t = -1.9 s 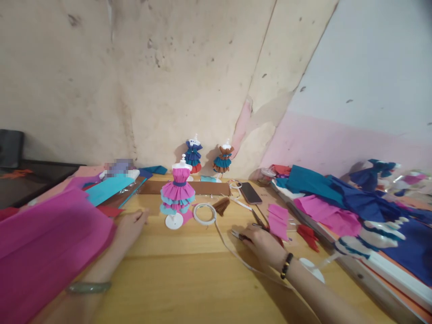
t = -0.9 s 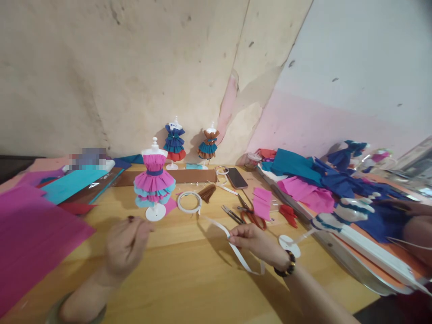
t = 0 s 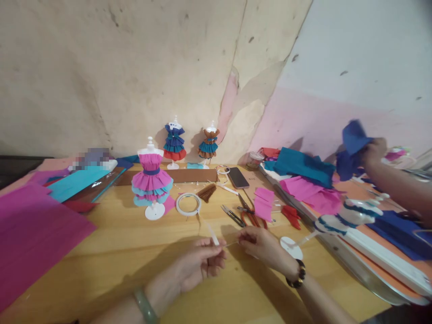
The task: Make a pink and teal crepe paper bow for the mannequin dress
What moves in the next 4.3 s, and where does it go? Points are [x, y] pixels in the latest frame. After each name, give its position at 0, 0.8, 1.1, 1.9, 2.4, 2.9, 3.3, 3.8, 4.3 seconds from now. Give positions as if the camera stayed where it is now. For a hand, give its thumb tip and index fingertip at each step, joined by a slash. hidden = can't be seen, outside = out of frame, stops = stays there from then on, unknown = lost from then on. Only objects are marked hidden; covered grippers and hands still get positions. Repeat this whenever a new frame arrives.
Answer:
long white tape strip: [221, 243] [231, 250] [219, 242] [211, 238] [236, 240] stops
short white tape strip: [229, 190] [229, 190] [229, 190] [229, 190] [224, 186] [220, 204] [220, 194] [220, 197] [217, 195]
left hand: [224, 246]/[223, 245] [181, 218]/[188, 220] [186, 209]/[191, 204] [175, 224]/[181, 226] [175, 225]/[181, 220] [215, 199]/[215, 207] [222, 203]/[221, 208] [221, 207]/[216, 215] [205, 194]/[200, 189]
right hand: [241, 243]/[237, 245] [243, 233]/[235, 235] [221, 223]/[213, 226] [195, 213]/[196, 224] [224, 189]/[225, 185] [215, 196]/[220, 204] [216, 195]/[220, 200] [224, 180]/[225, 178] [225, 175]/[226, 171]

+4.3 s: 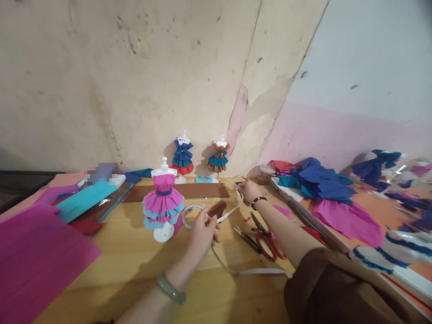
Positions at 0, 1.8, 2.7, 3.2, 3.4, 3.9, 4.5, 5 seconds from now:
short white tape strip: [229, 213] [242, 213] stops
left hand: [218, 215]/[212, 207] [209, 207]/[205, 190] [282, 258]/[251, 198] [252, 237]/[236, 194] [236, 226]/[243, 211] [160, 175]/[140, 159] [155, 174]/[159, 173] [156, 171]/[158, 170]
right hand: [236, 190]/[237, 186] [204, 212]/[200, 196] unknown

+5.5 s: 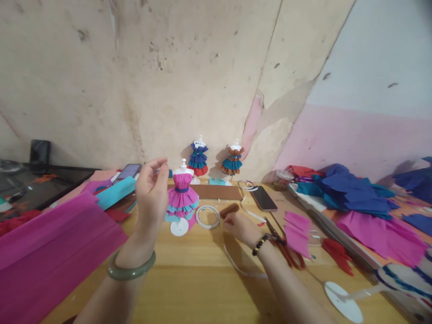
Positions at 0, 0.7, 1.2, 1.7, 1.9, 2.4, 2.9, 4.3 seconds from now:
left hand: [167, 164]/[168, 161] [161, 164]/[164, 161] [146, 160]/[148, 157] [153, 162]/[155, 160] [156, 163]/[156, 160] [172, 166]/[170, 163] [176, 169]/[176, 167] [147, 162]/[166, 163]
right hand: [228, 225]/[226, 231] [211, 215]/[213, 220] unknown

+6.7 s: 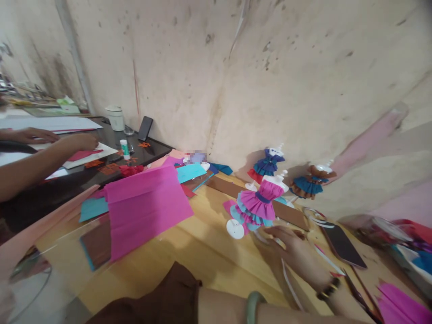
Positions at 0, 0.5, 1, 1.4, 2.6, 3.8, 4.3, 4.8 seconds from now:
pink crepe paper piece: [229, 207] [243, 224] [261, 247] [283, 273] [277, 261] [275, 255] stops
right hand: [269, 237]/[262, 233] [264, 202]/[260, 202] [335, 255]/[326, 251] [304, 257]/[295, 255] [289, 274]/[283, 272] [288, 275]/[282, 266] [288, 274]/[281, 267] [282, 275]/[278, 266]

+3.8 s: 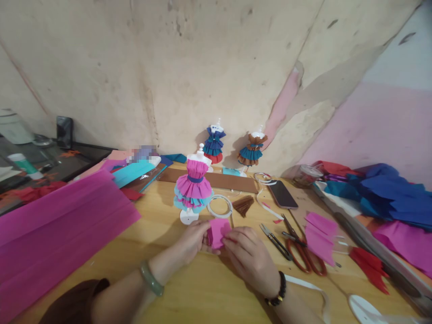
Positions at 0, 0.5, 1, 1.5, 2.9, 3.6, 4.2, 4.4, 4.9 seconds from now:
pink crepe paper piece: [219, 233] [219, 232] [218, 231] [224, 240] [226, 233] [206, 247] [208, 247] [218, 255] [250, 252]
long white tape strip: [297, 281] [297, 281] [297, 281] [297, 281] [297, 281] [297, 281] [249, 237] [254, 235] [267, 234]
left hand: [218, 224]/[221, 232] [217, 222]/[222, 229] [214, 219]/[221, 229] [229, 241]/[230, 230] [221, 225]/[216, 229] [214, 233]/[205, 238] [209, 233]/[203, 237] [218, 240]/[215, 246] [230, 236]/[233, 243]
right hand: [228, 248]/[220, 242] [227, 248]/[220, 244] [225, 249]/[220, 243] [242, 238]/[239, 248] [230, 232]/[233, 244] [215, 262]/[213, 260] [263, 214]/[263, 222] [269, 211]/[268, 218] [284, 210]/[276, 214]

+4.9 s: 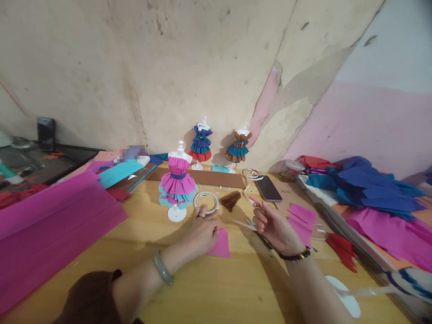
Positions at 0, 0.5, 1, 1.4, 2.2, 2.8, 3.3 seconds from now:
pink crepe paper piece: [220, 244] [220, 244] [220, 244] [179, 271] [168, 259] [170, 255] [170, 253]
long white tape strip: [246, 225] [236, 213] [234, 223] [250, 232] stops
left hand: [216, 230]/[219, 237] [216, 221]/[212, 225] [212, 232]/[203, 233] [191, 246]/[185, 249] [186, 245]/[179, 254] [180, 280]/[177, 280] [180, 279]/[180, 275]
right hand: [262, 202]/[256, 207] [314, 212]/[301, 218] [239, 231]/[237, 229] [188, 272]/[189, 237] [182, 277]/[183, 280] [184, 276]/[182, 280] [183, 274]/[180, 276]

